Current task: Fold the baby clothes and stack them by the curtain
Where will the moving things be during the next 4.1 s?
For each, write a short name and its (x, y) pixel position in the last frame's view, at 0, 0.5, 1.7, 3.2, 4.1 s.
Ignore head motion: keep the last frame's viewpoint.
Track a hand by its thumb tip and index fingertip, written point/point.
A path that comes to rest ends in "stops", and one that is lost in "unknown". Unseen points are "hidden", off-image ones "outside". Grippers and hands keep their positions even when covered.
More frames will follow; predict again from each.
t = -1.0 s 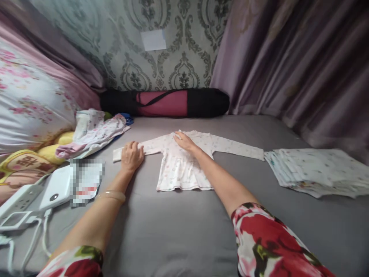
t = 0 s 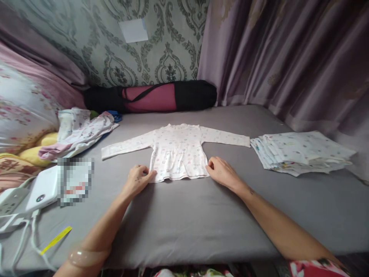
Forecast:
left hand: (155, 171)/(148, 177) (150, 169)/(144, 174) (151, 145)/(151, 148) (167, 152)/(170, 146) (166, 166)/(167, 168)
right hand: (210, 166)/(210, 168) (212, 165)/(210, 166) (167, 155)/(172, 144) (179, 148)/(177, 141) (197, 164)/(192, 167)

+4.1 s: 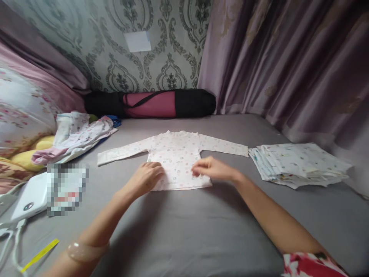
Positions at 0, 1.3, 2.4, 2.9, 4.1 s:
left hand: (163, 175)/(164, 177) (208, 181)/(209, 184) (207, 185)/(206, 191) (170, 153)/(172, 160) (182, 175)/(174, 157)
right hand: (194, 173)/(190, 177) (206, 147)/(204, 149) (181, 144)/(186, 137) (182, 170)/(181, 157) (181, 150)/(185, 142)

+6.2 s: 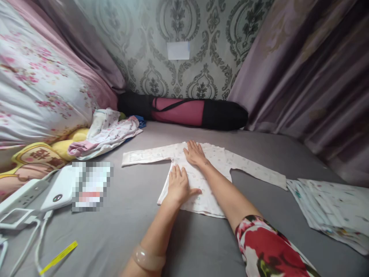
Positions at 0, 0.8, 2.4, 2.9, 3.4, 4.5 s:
left hand: (199, 191)/(182, 168) (202, 189)/(187, 168) (203, 193)/(194, 173) (204, 197)/(195, 174) (217, 158)/(210, 159) (215, 136)/(213, 133)
right hand: (184, 149)/(188, 143) (206, 147)/(215, 143) (241, 210)/(233, 207) unknown

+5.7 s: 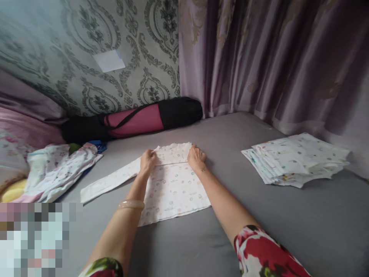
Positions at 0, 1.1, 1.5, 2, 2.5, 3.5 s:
left hand: (155, 154)/(156, 152) (152, 158)/(154, 153) (152, 162)/(153, 154) (163, 170)/(159, 162) (162, 171)/(157, 163) (154, 172)/(154, 164)
right hand: (194, 151)/(192, 149) (182, 153)/(188, 145) (180, 150)/(185, 143) (178, 151)/(182, 143) (170, 154)/(174, 145) (153, 157)/(156, 149)

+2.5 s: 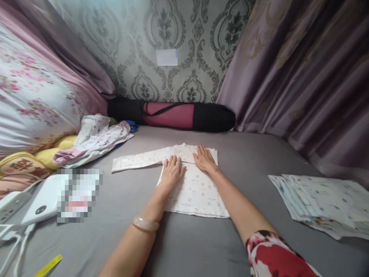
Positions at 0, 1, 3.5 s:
left hand: (184, 168)/(180, 159) (176, 166)/(177, 159) (124, 163)/(120, 161)
right hand: (194, 154)/(198, 147) (177, 152)/(180, 145) (206, 151)/(211, 146)

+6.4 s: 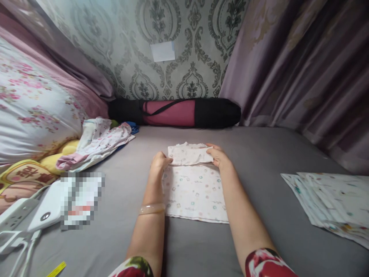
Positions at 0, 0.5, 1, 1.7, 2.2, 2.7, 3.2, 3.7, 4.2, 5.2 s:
left hand: (172, 160)/(168, 161) (167, 159)/(168, 159) (172, 152)/(173, 147) (183, 153)/(185, 145) (185, 154)/(180, 148) (185, 154)/(178, 148) (183, 154)/(176, 148) (186, 155)/(178, 149) (185, 155)/(176, 149) (178, 156)/(178, 150)
right hand: (205, 150)/(205, 142) (211, 150)/(213, 146) (214, 151)/(213, 145) (195, 151)/(192, 143) (190, 155)/(189, 148) (194, 153)/(196, 146) (202, 152)/(207, 145) (194, 153)/(197, 146) (200, 152)/(201, 144) (182, 150)/(182, 144)

